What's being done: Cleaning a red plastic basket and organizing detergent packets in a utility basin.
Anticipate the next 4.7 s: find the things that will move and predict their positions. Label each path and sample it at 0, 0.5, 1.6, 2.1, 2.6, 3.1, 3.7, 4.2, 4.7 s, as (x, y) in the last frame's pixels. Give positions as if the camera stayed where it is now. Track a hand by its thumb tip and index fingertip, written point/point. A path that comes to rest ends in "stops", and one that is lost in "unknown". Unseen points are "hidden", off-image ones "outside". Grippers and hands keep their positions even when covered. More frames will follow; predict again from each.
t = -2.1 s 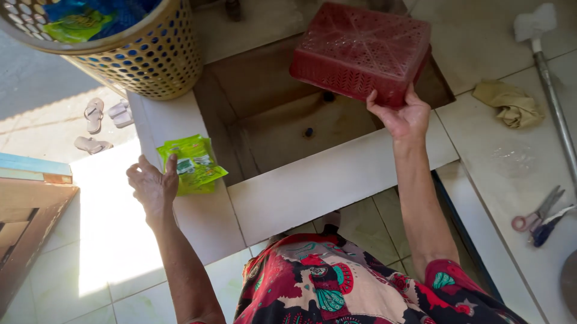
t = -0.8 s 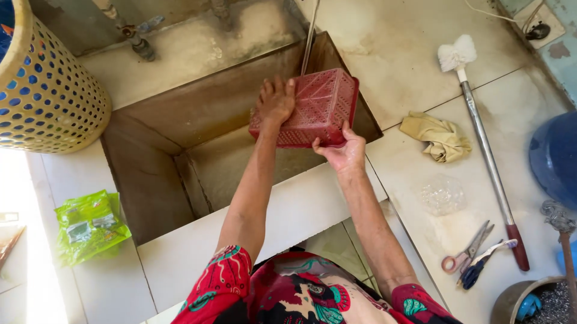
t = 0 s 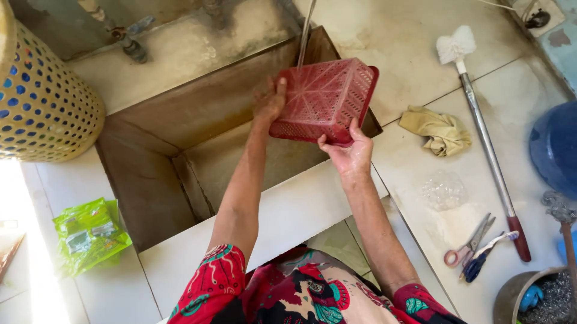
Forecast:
red plastic basket: (322, 100) (312, 90) (303, 89) (284, 75) (298, 61) (321, 103) (314, 111) (292, 93) (300, 95)
left hand: (287, 81)/(271, 76) (317, 101)/(306, 81) (266, 124)/(268, 113) (249, 102)/(238, 91) (252, 89)/(228, 70) (292, 115)/(297, 113) (277, 113)/(291, 118) (280, 101)/(273, 91) (312, 105)/(308, 75)
right hand: (355, 120)/(347, 113) (340, 103)/(333, 98) (322, 121)/(322, 116) (270, 152)/(264, 137) (324, 117)/(316, 111) (299, 154)/(300, 128) (297, 162)/(298, 156) (299, 129)/(300, 129) (320, 64)/(308, 65)

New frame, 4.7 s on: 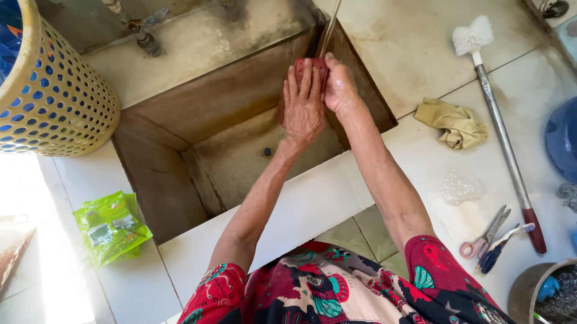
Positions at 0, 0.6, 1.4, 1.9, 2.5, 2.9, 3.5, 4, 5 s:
red plastic basket: (307, 88) (323, 83) (318, 98) (314, 108) (317, 96) (317, 100) (322, 95) (323, 92) (326, 105)
left hand: (319, 98)/(315, 68) (324, 109)/(326, 81) (330, 97)/(330, 83) (323, 87)/(323, 65) (331, 80)/(319, 46) (329, 95)/(322, 72) (337, 95)/(335, 70) (319, 52)/(308, 55) (318, 56)/(307, 43)
right hand: (326, 56)/(314, 58) (348, 51)/(334, 52) (345, 85)/(324, 83) (331, 90)/(315, 93) (337, 91)/(321, 85) (328, 79)/(319, 82) (341, 80)/(333, 85) (341, 83)/(328, 85) (351, 90)/(355, 101)

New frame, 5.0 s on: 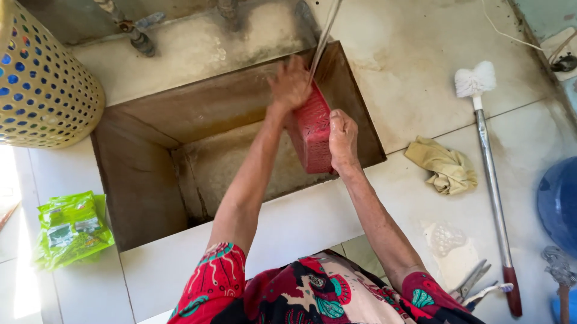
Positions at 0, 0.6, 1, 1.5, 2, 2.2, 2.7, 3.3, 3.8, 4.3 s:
red plastic basket: (310, 126) (312, 117) (307, 120) (302, 112) (304, 114) (316, 109) (317, 107) (280, 64) (307, 75) (289, 76)
left hand: (310, 75)/(301, 60) (331, 78)/(323, 59) (290, 78)/(275, 67) (310, 141)/(290, 101) (256, 127)/(261, 120) (261, 127)/(272, 122) (262, 115)/(261, 102) (283, 108)/(259, 94) (281, 95)/(271, 81) (267, 90)/(263, 84)
right hand: (334, 117)/(336, 129) (356, 110)/(344, 108) (353, 110)/(339, 108) (341, 78)/(325, 80) (303, 79)/(302, 81) (302, 88)/(296, 84) (283, 159)/(269, 138) (284, 135)/(282, 119) (321, 140)/(311, 122) (311, 141)/(300, 134)

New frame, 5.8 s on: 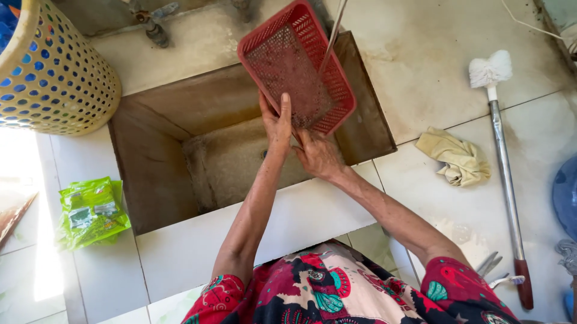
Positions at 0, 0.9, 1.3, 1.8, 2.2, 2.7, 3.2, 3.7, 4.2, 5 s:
red plastic basket: (297, 70) (315, 135) (318, 132) (348, 107) (337, 69) (311, 71) (304, 73) (320, 104) (304, 100) (306, 101)
left hand: (288, 95)/(262, 86) (275, 112)/(297, 121) (277, 112)/(302, 120) (255, 103)/(276, 104) (258, 127)/(268, 125) (249, 137)/(256, 133) (258, 135)/(258, 132) (334, 102)/(319, 74) (329, 99)/(329, 73) (287, 95)/(288, 83)
right hand: (299, 148)/(299, 132) (333, 176)/(327, 169) (333, 182)/(327, 174) (395, 131)/(389, 127) (375, 124)/(369, 107) (340, 111)/(338, 97) (344, 108)/(337, 96) (350, 110)/(342, 116) (341, 90)/(328, 95) (330, 63)/(319, 58)

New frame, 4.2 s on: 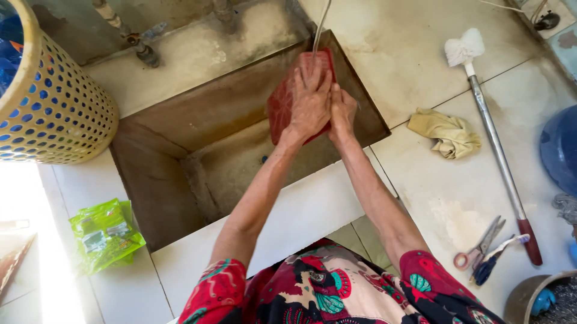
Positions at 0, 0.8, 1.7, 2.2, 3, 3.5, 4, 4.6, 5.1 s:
red plastic basket: (302, 97) (303, 98) (302, 105) (312, 110) (278, 97) (292, 106) (283, 67) (310, 110) (313, 108)
left hand: (326, 93)/(323, 68) (285, 94)/(284, 83) (276, 108)/(278, 100) (268, 126)/(282, 117) (276, 126)/(255, 96) (317, 158)/(303, 118) (254, 144)/(245, 131) (293, 146)/(300, 148) (273, 158)/(272, 151)
right hand: (336, 83)/(324, 90) (322, 58)/(311, 55) (293, 170)/(297, 161) (354, 112)/(359, 96) (306, 127)/(308, 112) (333, 104)/(327, 90) (319, 88)/(318, 75) (331, 106)/(327, 95) (338, 120)/(333, 112)

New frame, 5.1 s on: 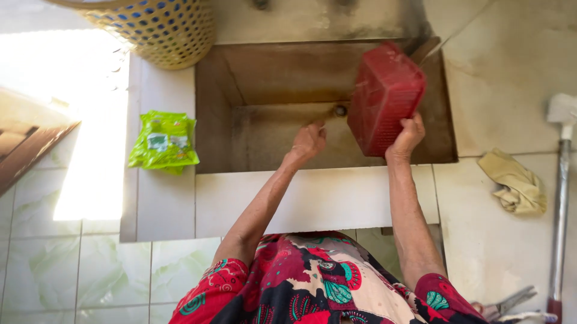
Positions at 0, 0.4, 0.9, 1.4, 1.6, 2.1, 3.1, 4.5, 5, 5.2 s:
red plastic basket: (386, 99) (384, 110) (385, 114) (375, 108) (383, 110) (383, 111) (323, 47) (350, 11) (331, 28) (320, 50)
bunch of green detergent packets: (165, 141) (165, 141) (174, 149) (169, 153) (174, 139) (238, 133) (198, 155) (195, 148) stops
left hand: (322, 130)/(323, 123) (232, 121)/(223, 100) (180, 142)/(152, 139) (176, 151)/(159, 140) (179, 135)/(162, 120) (231, 132)/(224, 109) (191, 152)/(188, 135) (191, 148)/(190, 131) (192, 146)/(192, 129) (190, 144)/(188, 125)
right hand: (404, 121)/(404, 111) (400, 127)/(400, 113) (399, 129)/(398, 118) (394, 124)/(394, 110) (406, 128)/(406, 110) (405, 133)/(405, 115) (352, 66)/(344, 53) (361, 56)/(355, 40) (357, 62)/(350, 51) (351, 72)/(344, 62)

